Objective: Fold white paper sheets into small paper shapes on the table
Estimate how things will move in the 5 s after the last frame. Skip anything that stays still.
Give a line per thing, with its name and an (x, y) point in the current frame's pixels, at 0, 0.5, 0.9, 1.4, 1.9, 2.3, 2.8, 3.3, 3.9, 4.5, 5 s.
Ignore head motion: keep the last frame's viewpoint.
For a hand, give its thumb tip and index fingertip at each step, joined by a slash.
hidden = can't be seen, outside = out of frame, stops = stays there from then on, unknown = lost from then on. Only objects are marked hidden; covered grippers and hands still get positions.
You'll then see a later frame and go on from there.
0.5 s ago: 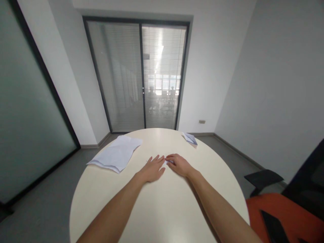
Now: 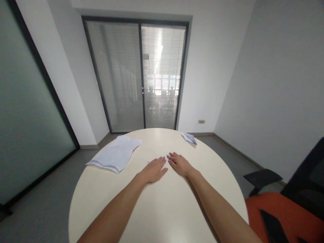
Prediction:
small folded white paper: (166, 161) (166, 160) (167, 161) (168, 162) (168, 161) (168, 162) (166, 160) (167, 158) (167, 156) (164, 153) (164, 152)
left hand: (168, 169)/(168, 161) (168, 170)/(168, 161) (168, 171)/(169, 162) (167, 170)/(168, 164) (166, 169)/(168, 165) (167, 169)/(168, 166) (162, 165)/(164, 156) (159, 161)/(164, 159) (159, 161)/(162, 155) (160, 158)/(161, 154) (164, 163)/(168, 157)
right hand: (169, 161)/(166, 157) (171, 159)/(170, 154) (168, 161)/(170, 154) (172, 158)/(171, 155) (169, 162)/(171, 156) (169, 163)/(170, 155) (170, 161)/(171, 153) (172, 162)/(170, 152) (174, 159)/(171, 151) (171, 159)/(171, 154) (169, 161)/(168, 152)

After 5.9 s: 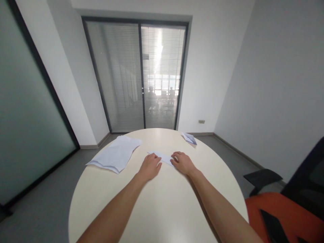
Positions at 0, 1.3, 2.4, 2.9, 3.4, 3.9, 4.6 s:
small folded white paper: (164, 157) (162, 156) (186, 133) stops
left hand: (161, 163)/(162, 160) (161, 164)/(160, 157) (161, 163)/(158, 155) (161, 161)/(159, 155) (160, 161)/(158, 154) (160, 161)/(158, 154) (158, 159)/(156, 153)
right hand: (172, 160)/(171, 158) (171, 159)/(167, 159) (193, 138)/(192, 136) (192, 137)/(191, 135) (191, 138)/(190, 138) (192, 140)/(191, 142) (185, 144)/(184, 140)

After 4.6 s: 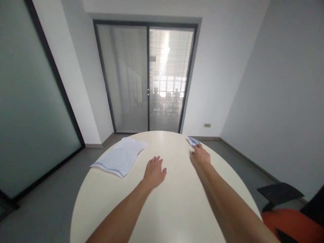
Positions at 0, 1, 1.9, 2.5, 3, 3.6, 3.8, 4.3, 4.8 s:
small folded white paper: (194, 141) (199, 147) stops
white paper sheet: (120, 156) (140, 156) (169, 166) (183, 178) (180, 177) (173, 170) (169, 168) stops
left hand: (165, 168)/(162, 160) (161, 165)/(161, 156) (169, 176)/(165, 166) (182, 188)/(177, 171) (179, 184)/(174, 170) (174, 176)/(165, 164) (169, 173)/(161, 163) (171, 175)/(162, 166) (172, 177)/(166, 164)
right hand: (193, 152)/(193, 147) (184, 163)/(184, 161) (178, 171)/(173, 167) (174, 167)/(173, 161) (171, 167)/(170, 161) (181, 165)/(183, 156) (170, 169)/(169, 161) (183, 165)/(186, 159) (172, 171)/(171, 162)

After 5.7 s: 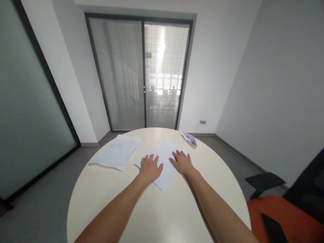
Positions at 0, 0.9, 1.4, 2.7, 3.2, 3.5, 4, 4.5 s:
white paper sheet: (162, 162) (164, 164) (164, 163) (164, 162) (165, 160) (165, 159) (164, 155) (164, 146)
left hand: (162, 164)/(158, 157) (159, 163)/(157, 156) (158, 163)/(157, 156) (155, 160)/(156, 157) (151, 157)/(154, 157) (149, 153)/(152, 152) (147, 148)/(150, 146) (148, 146)/(150, 147)
right hand: (170, 159)/(172, 153) (167, 162)/(167, 156) (170, 163)/(168, 159) (173, 162)/(170, 160) (176, 159)/(172, 156) (179, 158)/(177, 149) (179, 150)/(180, 151) (180, 150)/(179, 150)

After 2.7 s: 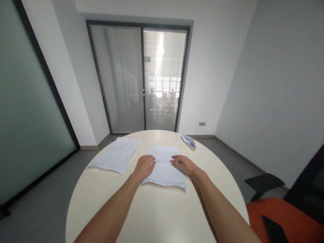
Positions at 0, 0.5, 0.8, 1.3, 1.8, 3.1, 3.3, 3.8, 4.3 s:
white paper sheet: (164, 164) (164, 162) (164, 161) (164, 156) (163, 148) (163, 167) stops
left hand: (154, 162)/(155, 159) (151, 159)/(154, 159) (149, 155)/(151, 154) (147, 150)/(149, 148) (147, 148)/(149, 149) (159, 167)/(159, 159) (159, 166)/(157, 158) (161, 168)/(158, 158) (159, 166)/(157, 158)
right hand: (172, 163)/(170, 162) (175, 161)/(172, 158) (178, 160)/(176, 151) (178, 151)/(179, 153) (179, 151)/(177, 152) (170, 158)/(166, 155) (160, 163)/(158, 157) (167, 161)/(171, 154) (162, 165)/(162, 157)

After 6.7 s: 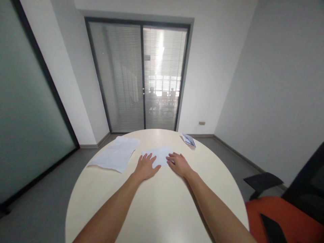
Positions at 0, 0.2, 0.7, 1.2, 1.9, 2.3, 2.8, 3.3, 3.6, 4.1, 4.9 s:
white paper sheet: (160, 157) (160, 157) (160, 156) (161, 156) (161, 154) (162, 153) (164, 154) (164, 152) (163, 157) (163, 161) (162, 163)
left hand: (160, 166)/(156, 157) (160, 167)/(157, 158) (161, 167)/(157, 158) (161, 166)/(158, 158) (156, 162)/(158, 160) (153, 158)/(153, 160) (150, 153)/(149, 156) (150, 151)/(148, 147) (147, 149)/(145, 145) (161, 165)/(162, 159) (156, 166)/(160, 160)
right hand: (168, 162)/(165, 159) (171, 159)/(169, 158) (170, 159)/(168, 158) (167, 165)/(164, 161) (166, 163)/(164, 162) (174, 162)/(170, 160) (175, 155)/(176, 157) (177, 151)/(178, 148) (176, 152)/(179, 144) (176, 154)/(176, 149) (168, 165)/(167, 168)

